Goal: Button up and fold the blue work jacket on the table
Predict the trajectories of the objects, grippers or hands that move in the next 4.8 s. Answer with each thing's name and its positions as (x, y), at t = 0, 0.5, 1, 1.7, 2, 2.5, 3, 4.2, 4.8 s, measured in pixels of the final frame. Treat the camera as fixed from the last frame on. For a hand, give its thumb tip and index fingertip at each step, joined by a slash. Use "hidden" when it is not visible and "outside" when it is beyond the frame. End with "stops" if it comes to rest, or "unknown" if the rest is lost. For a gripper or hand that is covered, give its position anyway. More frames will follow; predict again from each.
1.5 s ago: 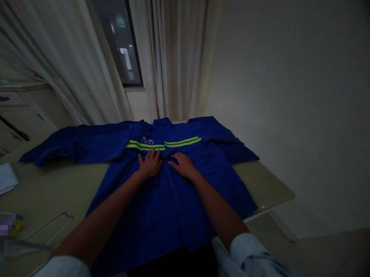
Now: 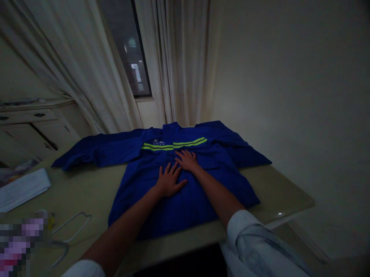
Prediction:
left hand: (186, 181)/(182, 167) (171, 168)/(176, 161) (175, 178)/(180, 170) (183, 190)/(186, 178) (183, 195)/(186, 182) (180, 190)/(185, 178) (177, 182)/(181, 170) (182, 183)/(183, 181) (181, 180)/(181, 181)
right hand: (175, 159)/(176, 151) (172, 179)/(176, 177) (179, 182)/(178, 178) (178, 128)/(182, 123) (175, 129)/(181, 122) (171, 131)/(174, 131) (167, 142)/(169, 141) (187, 178)/(187, 171) (188, 180)/(187, 171)

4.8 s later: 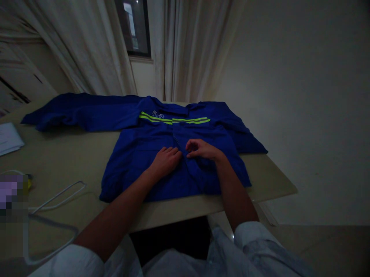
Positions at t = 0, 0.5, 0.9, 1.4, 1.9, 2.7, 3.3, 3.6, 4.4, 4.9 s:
left hand: (179, 157)/(179, 158) (179, 157)/(178, 158) (180, 159)/(179, 159) (179, 158)/(177, 159) (178, 154)/(178, 156) (179, 151)/(176, 155) (175, 148)/(171, 152) (178, 149)/(174, 154) (175, 164)/(175, 152) (172, 152)/(173, 145)
right hand: (187, 158)/(187, 150) (187, 163)/(186, 155) (184, 153)/(183, 152) (187, 158)/(183, 158) (181, 155)/(181, 154) (180, 152)/(179, 151) (177, 154)/(174, 152) (174, 157)/(176, 150) (179, 151)/(179, 149) (181, 150)/(181, 145)

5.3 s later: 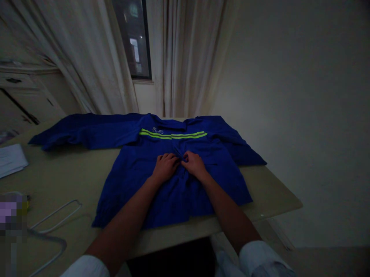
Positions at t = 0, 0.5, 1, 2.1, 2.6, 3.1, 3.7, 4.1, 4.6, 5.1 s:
left hand: (178, 163)/(179, 159) (177, 159)/(176, 161) (176, 161)/(176, 161) (175, 158)/(175, 159) (175, 158)/(177, 159) (176, 157)/(174, 154) (177, 155)/(172, 153) (176, 152)/(174, 156) stops
right hand: (182, 161)/(183, 157) (181, 157)/(181, 156) (180, 161)/(178, 159) (178, 159)/(177, 158) (179, 159)/(178, 157) (178, 159)/(178, 159) (178, 157)/(176, 157) (178, 156)/(177, 156) (177, 156)/(176, 157) (177, 156)/(173, 157)

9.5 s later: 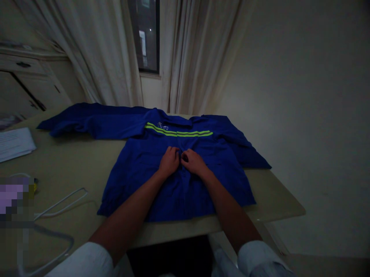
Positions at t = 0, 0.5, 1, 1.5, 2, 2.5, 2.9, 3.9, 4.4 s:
blue work jacket with reflective stripes: (180, 158) (180, 156) (179, 166) stops
left hand: (176, 152)/(179, 151) (177, 159)/(176, 150) (178, 177)/(176, 164) (176, 154)/(181, 151) (182, 152)/(182, 151) (182, 149)/(181, 150) stops
right hand: (181, 159)/(181, 158) (183, 158)/(182, 157) (184, 154)/(181, 153) (187, 152)/(186, 150) (186, 151)/(187, 151) (186, 148)/(187, 149) (186, 150)/(185, 149) stops

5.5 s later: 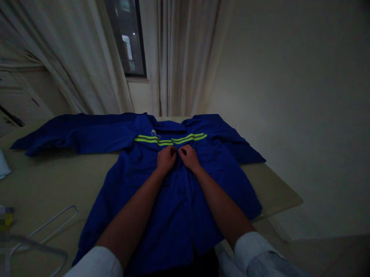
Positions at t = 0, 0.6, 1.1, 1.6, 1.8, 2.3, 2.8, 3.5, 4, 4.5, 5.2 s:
right hand: (179, 150)/(177, 152) (178, 154)/(177, 152) (179, 152)/(177, 151) (178, 152)/(177, 152) (178, 153)/(177, 153) (179, 153)/(178, 153) (178, 151)/(177, 150) (178, 150)/(177, 149) (179, 148)/(180, 149) (180, 148)/(181, 149) (182, 152)/(182, 145)

